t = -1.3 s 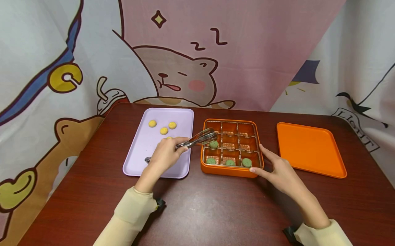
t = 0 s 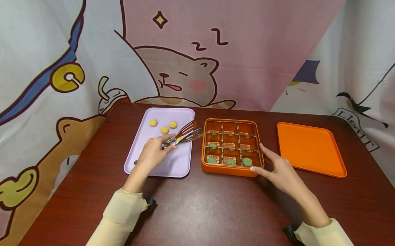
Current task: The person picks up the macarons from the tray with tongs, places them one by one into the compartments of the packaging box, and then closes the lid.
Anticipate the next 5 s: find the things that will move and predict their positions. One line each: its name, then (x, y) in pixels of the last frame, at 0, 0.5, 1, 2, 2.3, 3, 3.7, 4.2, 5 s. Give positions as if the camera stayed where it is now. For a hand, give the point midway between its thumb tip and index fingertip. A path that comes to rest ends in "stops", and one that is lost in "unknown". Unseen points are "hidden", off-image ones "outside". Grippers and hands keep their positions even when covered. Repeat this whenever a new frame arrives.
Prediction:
metal tongs: (173, 142) (169, 142) (165, 143) (164, 146) (164, 149) (164, 150) (164, 143) (169, 136) (179, 131)
yellow macaron: (179, 139) (179, 139) (179, 139) (179, 139) (180, 141) (182, 141) (184, 133) (190, 127) (200, 120)
left hand: (179, 141) (174, 141) (170, 142) (170, 146) (170, 150) (169, 151) (170, 143) (175, 136) (186, 130)

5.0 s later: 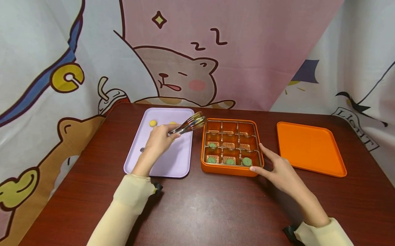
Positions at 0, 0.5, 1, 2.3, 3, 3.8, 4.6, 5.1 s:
metal tongs: (179, 131) (186, 130) (190, 130) (192, 133) (178, 134) (158, 138) (152, 145) (152, 148)
yellow macaron: (199, 120) (208, 120) (210, 123) (213, 131) stops
left hand: (185, 129) (193, 129) (197, 131) (199, 132) (185, 132) (163, 138) (157, 144) (156, 146)

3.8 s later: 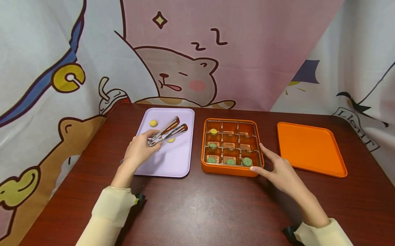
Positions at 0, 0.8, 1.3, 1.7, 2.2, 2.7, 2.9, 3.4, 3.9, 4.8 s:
metal tongs: (159, 138) (153, 145) (152, 148) (152, 148) (152, 146) (155, 141) (157, 140) (163, 138) (172, 136) (186, 135)
yellow macaron: (171, 140) (171, 140) (171, 140) (171, 138) (173, 137) (176, 133) (177, 131) (184, 127) (194, 126) (210, 127)
left hand: (164, 138) (157, 144) (157, 146) (156, 148) (156, 146) (159, 142) (161, 140) (168, 137) (177, 135) (192, 135)

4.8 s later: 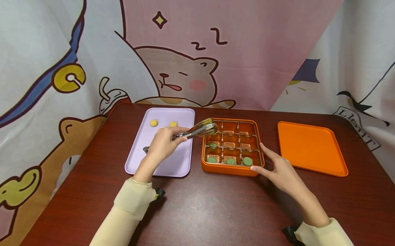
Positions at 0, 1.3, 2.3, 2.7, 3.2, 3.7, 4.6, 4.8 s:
metal tongs: (186, 135) (199, 138) (203, 141) (199, 138) (186, 134) (167, 131) (149, 136) (148, 137)
yellow macaron: (210, 126) (223, 132) (229, 145) stops
left hand: (192, 134) (206, 137) (209, 140) (205, 137) (192, 133) (173, 130) (154, 136) (152, 138)

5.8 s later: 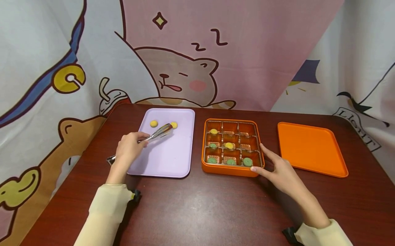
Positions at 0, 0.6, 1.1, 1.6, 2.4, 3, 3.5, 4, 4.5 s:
metal tongs: (149, 139) (165, 130) (184, 126) (199, 127) (206, 130) (204, 130) (184, 127) (164, 129) (157, 132)
yellow macaron: (167, 128) (184, 122) (204, 118) (220, 120) (228, 125) (228, 132) stops
left hand: (152, 139) (169, 130) (188, 125) (204, 127) (213, 130) (211, 129) (190, 126) (169, 128) (162, 133)

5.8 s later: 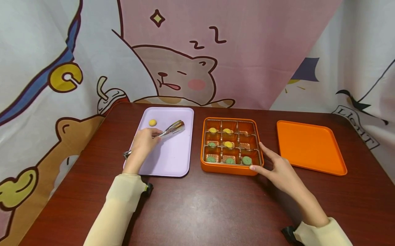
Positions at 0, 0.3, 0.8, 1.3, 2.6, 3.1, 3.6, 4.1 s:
metal tongs: (162, 135) (167, 133) (182, 131) (202, 133) (216, 138) (198, 130) (171, 127) (147, 125)
yellow macaron: (178, 126) (184, 124) (202, 123) (225, 126) (246, 146) stops
left hand: (165, 135) (170, 133) (187, 131) (207, 133) (223, 138) (204, 131) (177, 126) (151, 124)

